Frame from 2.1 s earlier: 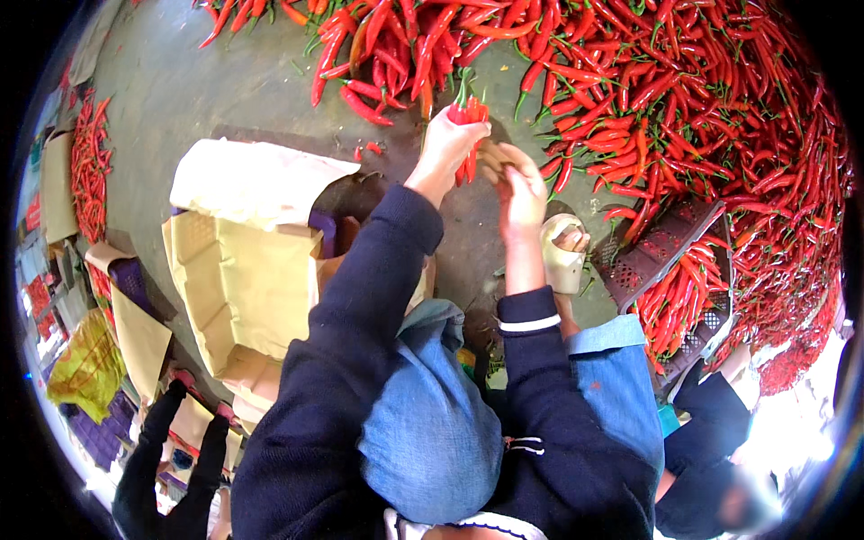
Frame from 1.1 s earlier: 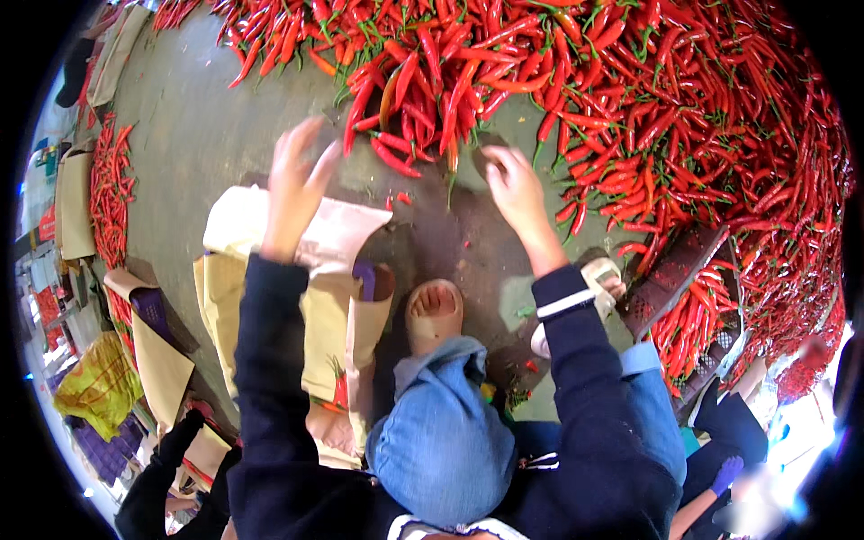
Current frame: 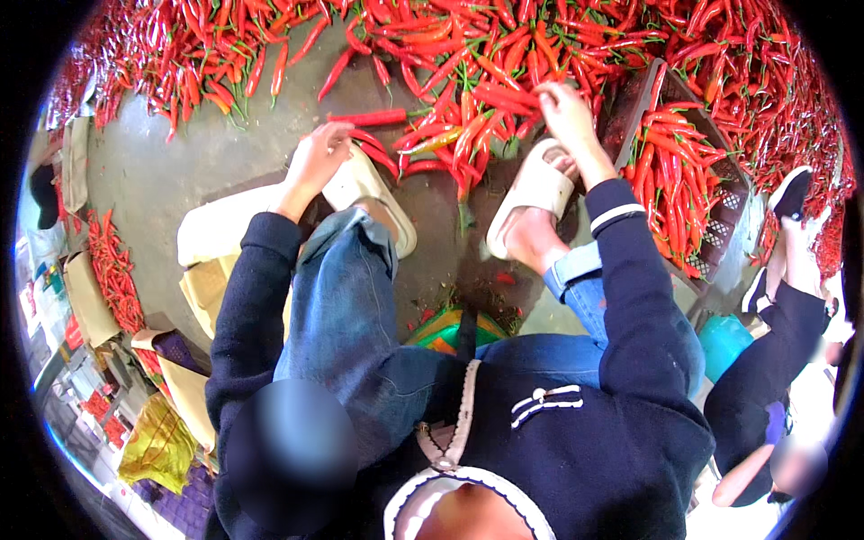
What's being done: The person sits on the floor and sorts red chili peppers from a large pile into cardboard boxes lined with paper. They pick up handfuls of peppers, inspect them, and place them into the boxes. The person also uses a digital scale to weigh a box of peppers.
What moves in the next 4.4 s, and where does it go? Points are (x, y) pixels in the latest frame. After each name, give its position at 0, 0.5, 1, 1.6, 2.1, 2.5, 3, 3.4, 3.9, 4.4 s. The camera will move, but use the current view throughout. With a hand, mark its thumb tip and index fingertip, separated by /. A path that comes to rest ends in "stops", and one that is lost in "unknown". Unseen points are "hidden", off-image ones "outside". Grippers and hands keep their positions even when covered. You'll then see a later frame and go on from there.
large bunch of red chili peppers: hidden (472, 111) (424, 89) (350, 124) (366, 107) (385, 108) (352, 131) (347, 148) (335, 139) (310, 148)
handful of red chili peppers: hidden hidden hidden hidden hidden hidden (462, 130) (458, 122) (371, 101) (444, 116)
left hand: (352, 140)/(357, 127) (481, 116)/(462, 106) (439, 75)/(440, 75) (352, 101)/(356, 96) (364, 112)/(370, 93) (385, 105)/(390, 92) (347, 99)/(348, 95) (336, 121)/(338, 116) (318, 124)/(342, 110) (297, 123)/(307, 115)
right hand: (535, 97)/(534, 89) (498, 101)/(508, 85) (449, 105)/(463, 87) (451, 120)/(471, 123) (463, 119)/(454, 112) (454, 123)/(446, 111) (439, 154)/(462, 139) (452, 145)/(463, 126) (365, 131)/(354, 100) (427, 125)/(452, 102)

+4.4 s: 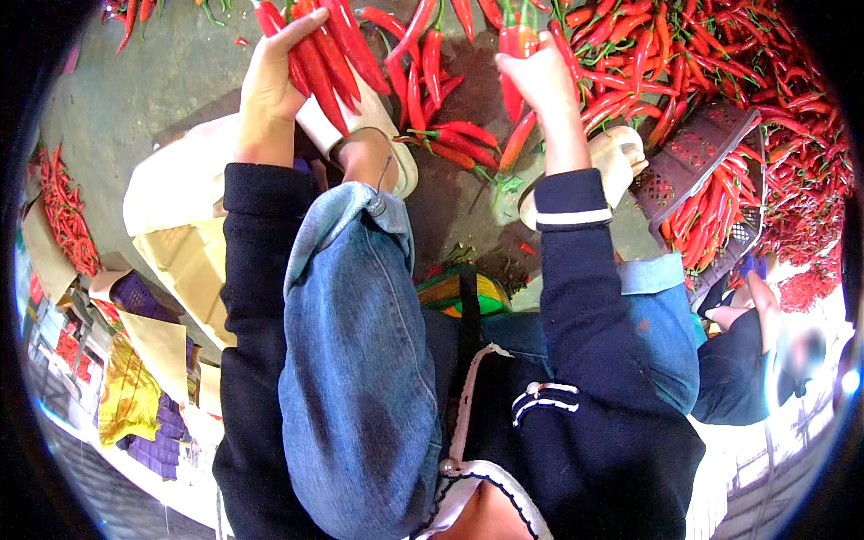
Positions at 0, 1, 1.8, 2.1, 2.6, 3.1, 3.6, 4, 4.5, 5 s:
large bunch of red chili peppers: (321, 54) (418, 39) (343, 50) (204, 265) (284, 260) (298, 293) (296, 277) (288, 279) (293, 273) (285, 295)
handful of red chili peppers: (517, 51) (469, 2) hidden hidden hidden hidden hidden hidden hidden hidden
left hand: (309, 15)/(325, 5) (430, 13)/(426, 4) outside (164, 271)/(166, 235) (286, 263)/(265, 241) (286, 277)/(255, 266) (318, 306)/(317, 301) (306, 302)/(306, 298) (257, 303)/(256, 301) (260, 274)/(247, 266)
right hand: (494, 56)/(528, 36) (447, 3)/outside unknown

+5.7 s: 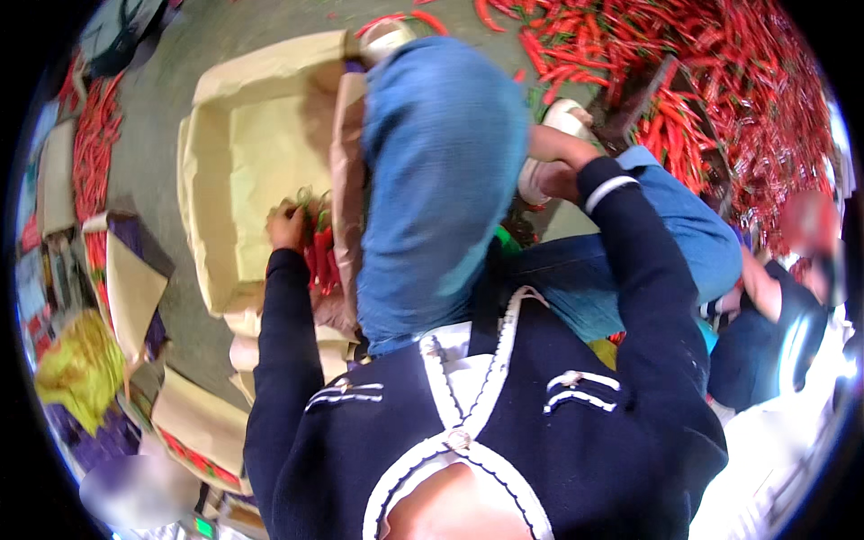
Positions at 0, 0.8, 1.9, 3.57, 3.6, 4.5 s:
pair of orange-green chili peppers: hidden (507, 152) (486, 93) (501, 83) stops
bunch of red chili peppers: hidden (440, 72) (440, 72) (404, 28) (405, 27) outside
left hand: (300, 206)/(293, 207) (446, 117)/(452, 100) (432, 72)/(422, 72) (411, 22)/(407, 31) (411, 20)/(408, 29) (457, 1)/outside
right hand: (506, 147)/(509, 140) (526, 111)/(520, 106) (483, 101)/(492, 88) (500, 90)/(508, 79) stops

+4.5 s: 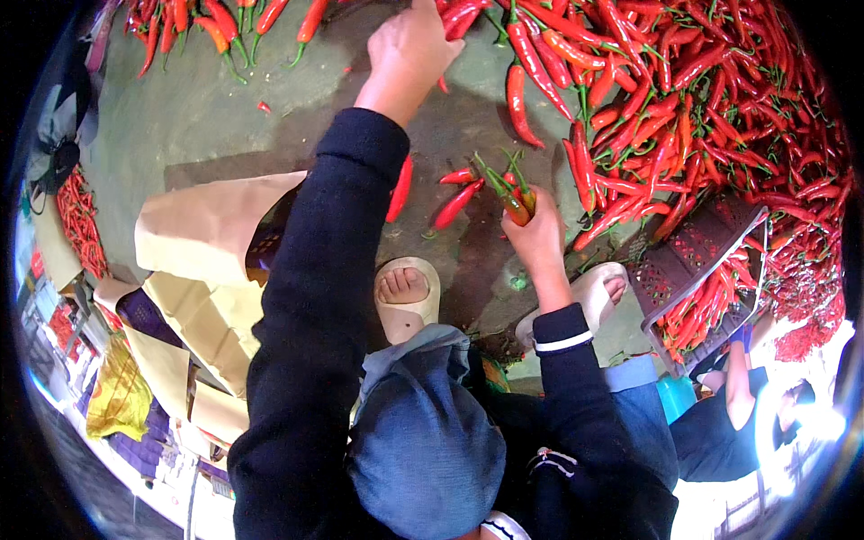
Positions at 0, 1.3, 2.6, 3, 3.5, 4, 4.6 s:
pair of orange-green chili peppers: (516, 200) (469, 157) (301, 268) (301, 255) (392, 279) hidden hidden
bunch of red chili peppers: (452, 24) (429, 155) (303, 189) (291, 204) (352, 263) (391, 291) (231, 323)
left hand: (458, 39)/(415, 11) (451, 179)/(443, 138) (249, 281)/(325, 179) (246, 274)/(302, 172) (347, 300)/(384, 213) (419, 351)/(359, 252) (252, 337)/(214, 323)
right hand: (509, 210)/(525, 189) (447, 178)/(474, 133) (415, 32)/(422, 16) (402, 157)/(382, 149) (491, 339)/(494, 307) (410, 326)/(401, 300) (429, 346)/(416, 317)

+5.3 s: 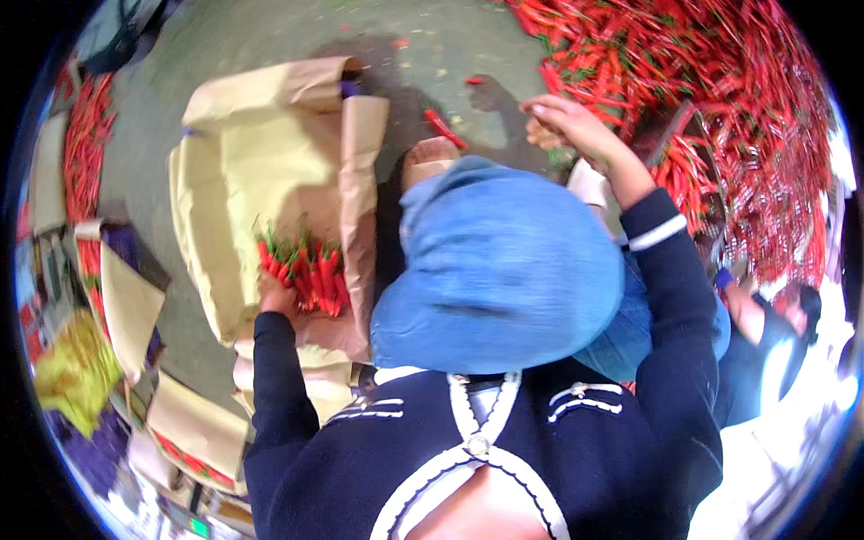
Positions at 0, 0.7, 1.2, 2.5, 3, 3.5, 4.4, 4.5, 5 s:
loose heap of red chili peppers: hidden (574, 73) (560, 70) (513, 61) (511, 63) (491, 81) (479, 84) stops
left hand: (293, 286)/(267, 264) (426, 131)/(435, 117) (535, 160)/(552, 153) (514, 70)/(533, 61) (563, 38)/(579, 21) (517, 80)/(539, 69) (534, 58)/(534, 29) (522, 32)/(521, 2) (533, 33)/(533, 26)
right hand: (536, 108)/(524, 111) (575, 123)/(591, 114) (593, 83)/(598, 73) (611, 107)/(618, 99) (633, 97)/(641, 87) (571, 95)/(577, 79) (571, 77)/(571, 62) (567, 83)/(563, 65) (551, 67)/(542, 54)

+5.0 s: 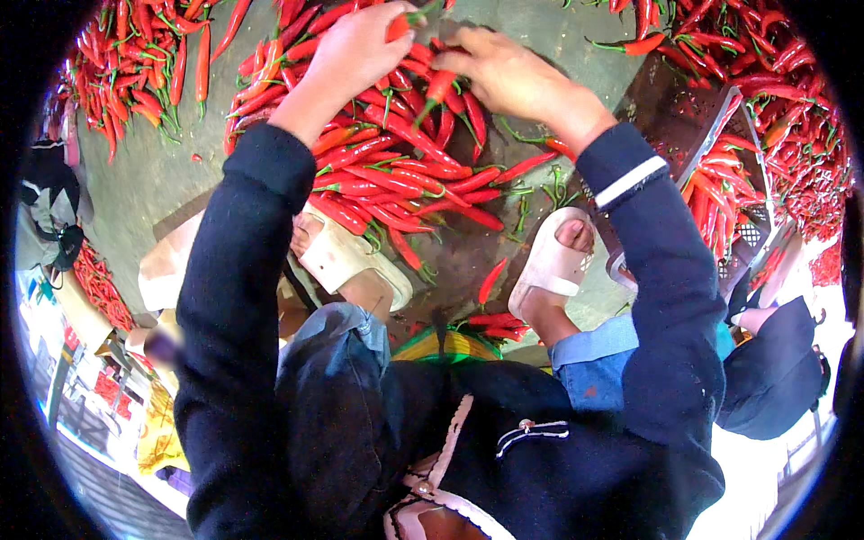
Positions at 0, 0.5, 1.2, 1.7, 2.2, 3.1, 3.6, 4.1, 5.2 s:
bunch of red chili peppers: (401, 27) (363, 55) (413, 152) (404, 125) (383, 173) (389, 145) (334, 87) (435, 97) (433, 232)
handful of red chili peppers: (440, 86) (525, 120) (530, 47) (452, 38) (493, 73) (421, 72) (437, 29) (494, 74) (486, 185)
left hand: (406, 32)/(406, 12) (358, 76)/(379, 55) (407, 169)/(418, 144) (423, 133)/(390, 127) (409, 163)/(402, 167) (394, 122)/(389, 118) (328, 99)/(295, 88) (452, 79)/(430, 58) (449, 217)/(439, 194)
right hand: (464, 73)/(439, 58) (524, 116)/(503, 109) (547, 47)/(529, 21) (460, 57)/(459, 38) (498, 74)/(493, 51) (422, 84)/(437, 67) (439, 45)/(440, 19) (470, 69)/(464, 53) (462, 194)/(462, 172)

